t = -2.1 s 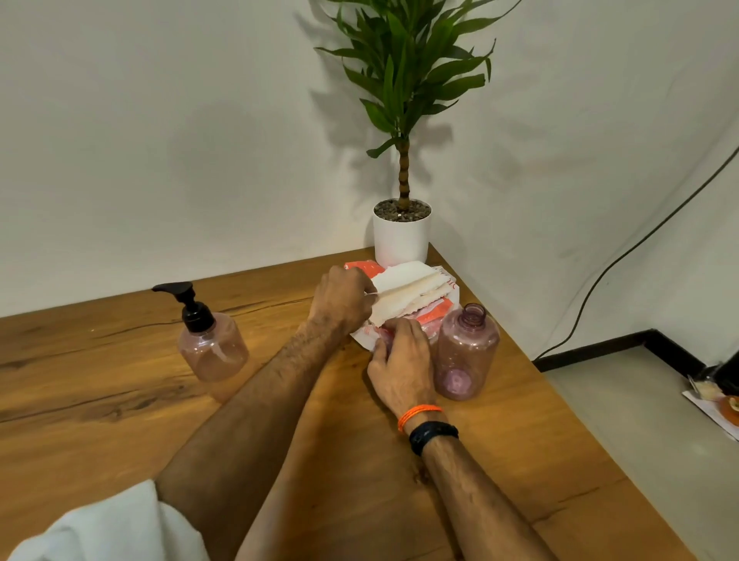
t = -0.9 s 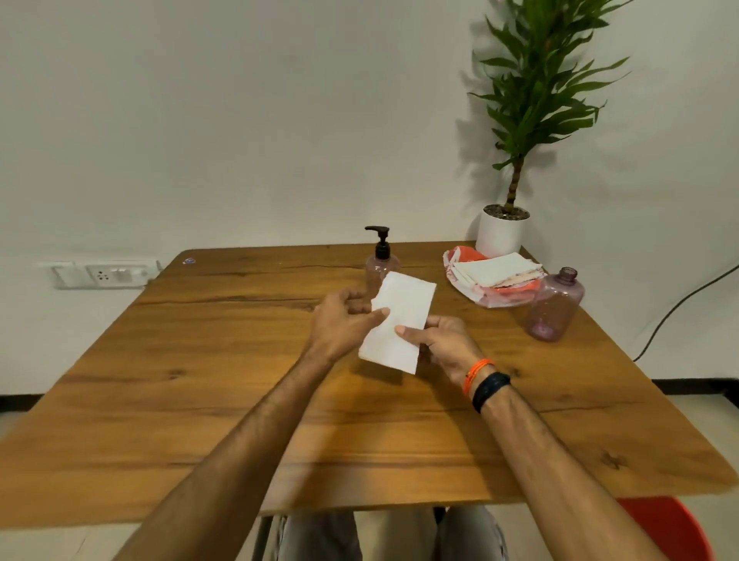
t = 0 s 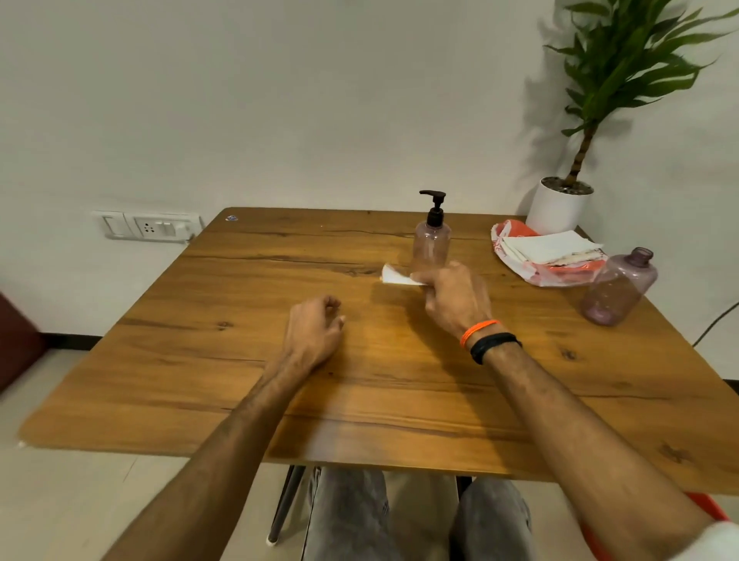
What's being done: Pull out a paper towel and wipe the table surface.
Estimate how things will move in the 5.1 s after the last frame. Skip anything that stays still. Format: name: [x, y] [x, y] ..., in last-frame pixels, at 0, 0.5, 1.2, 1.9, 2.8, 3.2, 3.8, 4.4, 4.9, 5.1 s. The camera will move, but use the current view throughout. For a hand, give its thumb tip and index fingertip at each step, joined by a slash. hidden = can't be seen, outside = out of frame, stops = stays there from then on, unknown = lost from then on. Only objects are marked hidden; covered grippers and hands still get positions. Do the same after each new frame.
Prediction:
white paper towel: [400, 276] [407, 294] [394, 313] [391, 360] [388, 308] [392, 334] [413, 302] [404, 318] [388, 333] [383, 270]
left hand: [344, 317]/[338, 301] [335, 327]/[334, 313] stops
right hand: [428, 284]/[411, 277] [408, 306]/[398, 291] [394, 331]/[377, 316] [385, 381]/[362, 365] [388, 324]/[366, 303] [394, 353]/[369, 340] [429, 295]/[411, 282] [423, 326]/[390, 313] [421, 339]/[390, 319] [416, 279]/[393, 261]

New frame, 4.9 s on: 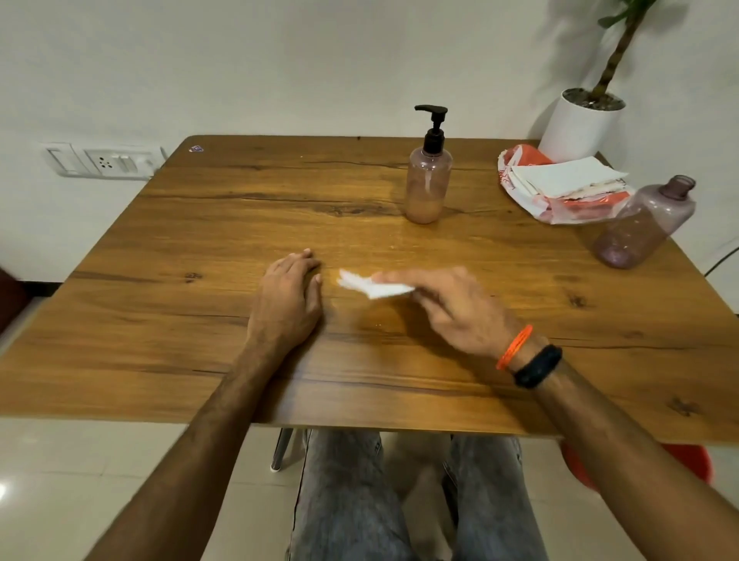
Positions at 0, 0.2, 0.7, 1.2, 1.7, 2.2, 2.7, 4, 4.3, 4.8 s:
white paper towel: [375, 286] [370, 210] [398, 265] [396, 308] [399, 253] [393, 269] [391, 272] [428, 232] [428, 253] [434, 301]
left hand: [316, 279]/[316, 261] [316, 279]/[317, 261] [317, 279]/[317, 261] [315, 279]/[315, 262] [335, 249]/[336, 236] [374, 265]/[356, 251] [372, 273]/[358, 258] [334, 276]/[326, 253] [323, 287]/[319, 268] [320, 292]/[318, 271]
right hand: [413, 291]/[377, 270] [409, 221]/[381, 198] [429, 273]/[388, 257] [416, 320]/[379, 291] [409, 238]/[392, 238] [402, 249]/[391, 250] [404, 270]/[401, 254] [447, 238]/[423, 217] [430, 271]/[411, 247] [434, 329]/[413, 290]

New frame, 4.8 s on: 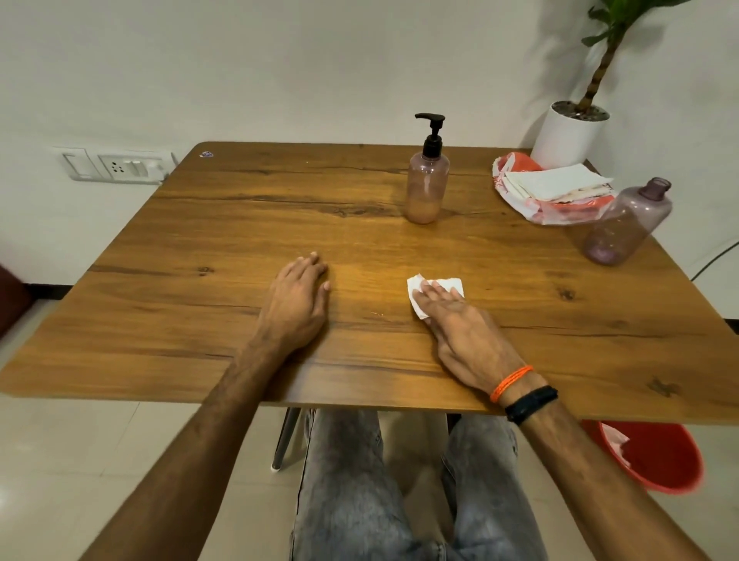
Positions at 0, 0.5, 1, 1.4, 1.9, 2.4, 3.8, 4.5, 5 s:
white paper towel: [433, 293] [364, 298] [384, 299] [379, 278] [353, 347] [388, 272] [377, 318] [365, 299] [364, 375]
left hand: [326, 284]/[324, 266] [301, 301]/[317, 271] [300, 297]/[318, 268] [300, 295]/[316, 267] [300, 296]/[317, 268] [308, 292]/[317, 266] stops
right hand: [432, 318]/[413, 283] [358, 320]/[342, 287] [403, 286]/[380, 284] [371, 295]/[351, 276] [359, 370]/[326, 359] [402, 281]/[381, 260] [381, 338]/[351, 315] [381, 307]/[356, 284] [391, 394]/[349, 374]

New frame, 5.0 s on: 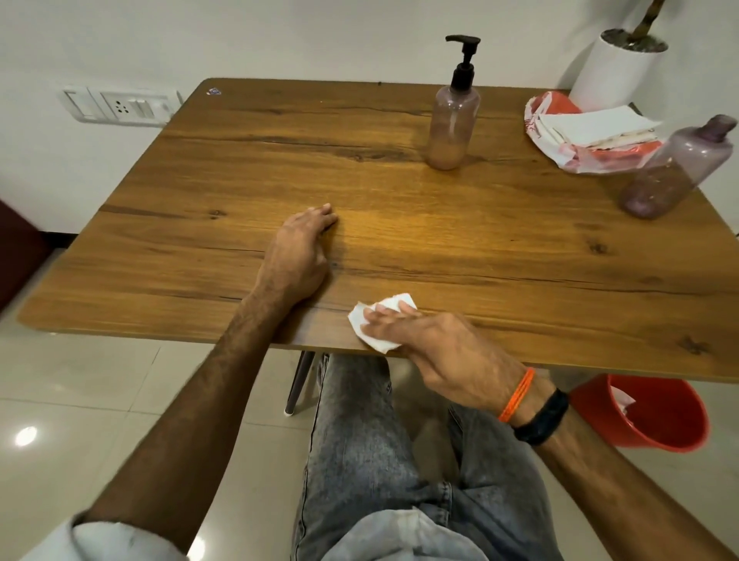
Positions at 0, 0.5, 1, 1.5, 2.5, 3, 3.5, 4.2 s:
white paper towel: [381, 320] [406, 263] [399, 251] [416, 248] [428, 211] [364, 268] [398, 201] [354, 217]
right hand: [408, 340]/[366, 319] [418, 250]/[399, 248] [411, 245]/[409, 226] [408, 241]/[402, 233] [428, 209]/[414, 202] [384, 272]/[356, 259] [423, 207]/[397, 195] [377, 224]/[348, 216]

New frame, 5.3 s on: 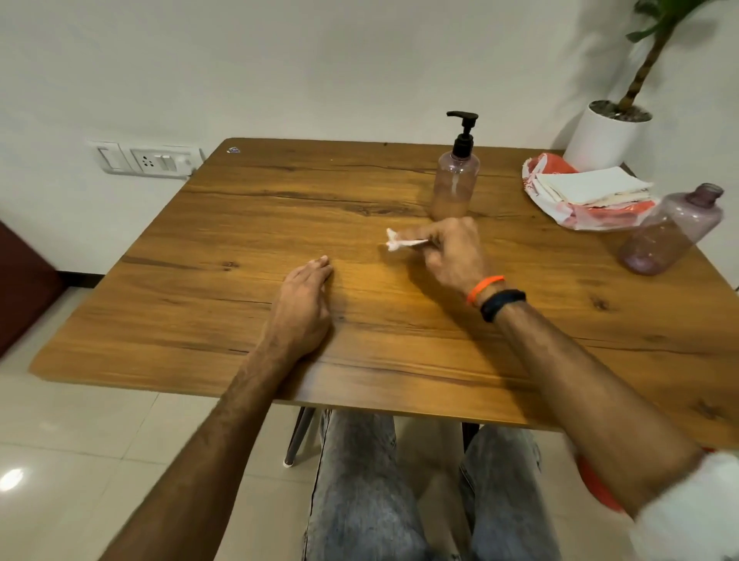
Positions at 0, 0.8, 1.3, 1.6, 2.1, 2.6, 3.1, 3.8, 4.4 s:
white paper towel: [403, 241] [422, 237] [454, 283] [450, 250] [379, 392] [381, 315] [410, 332] [456, 299] [500, 301]
left hand: [324, 285]/[330, 263] [325, 287]/[330, 264] [329, 288]/[331, 266] [324, 288]/[329, 266] [323, 287]/[328, 267] [325, 285]/[329, 264] [328, 287]/[335, 264] [443, 300]/[423, 277] [465, 287]/[484, 286]
right hand: [429, 248]/[398, 234] [447, 242]/[421, 232] [483, 292]/[451, 269] [470, 258]/[448, 245] [395, 406]/[362, 391] [399, 321]/[367, 308] [400, 328]/[396, 316] [461, 297]/[462, 279] [521, 299]/[510, 292]

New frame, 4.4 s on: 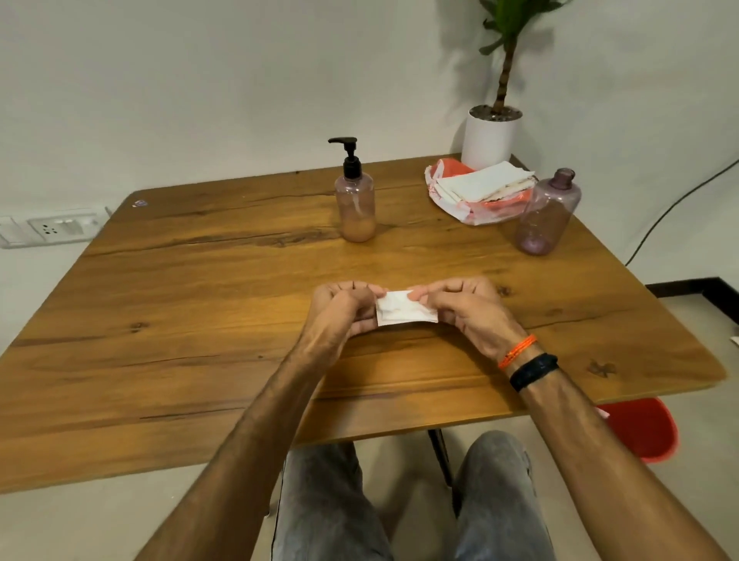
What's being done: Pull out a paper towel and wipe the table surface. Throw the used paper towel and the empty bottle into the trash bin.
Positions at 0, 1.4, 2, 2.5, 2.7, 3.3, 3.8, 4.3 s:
white paper towel: [405, 308] [725, 336] [678, 392] hidden hidden hidden hidden hidden
empty purple bottle without cap: [547, 213] [547, 213] [547, 213] [547, 213] [547, 213] [547, 213] [550, 224] [707, 294]
left hand: [373, 301]/[386, 297] [709, 330]/[717, 324] [676, 389]/[670, 385] [715, 345]/[727, 340] outside [561, 215]/[552, 211] [588, 179]/[560, 179] outside
right hand: [425, 301]/[411, 298] outside/[732, 345] [699, 416]/[694, 400] outside/[733, 368] outside [592, 221]/[588, 204] [582, 215]/[572, 193] outside

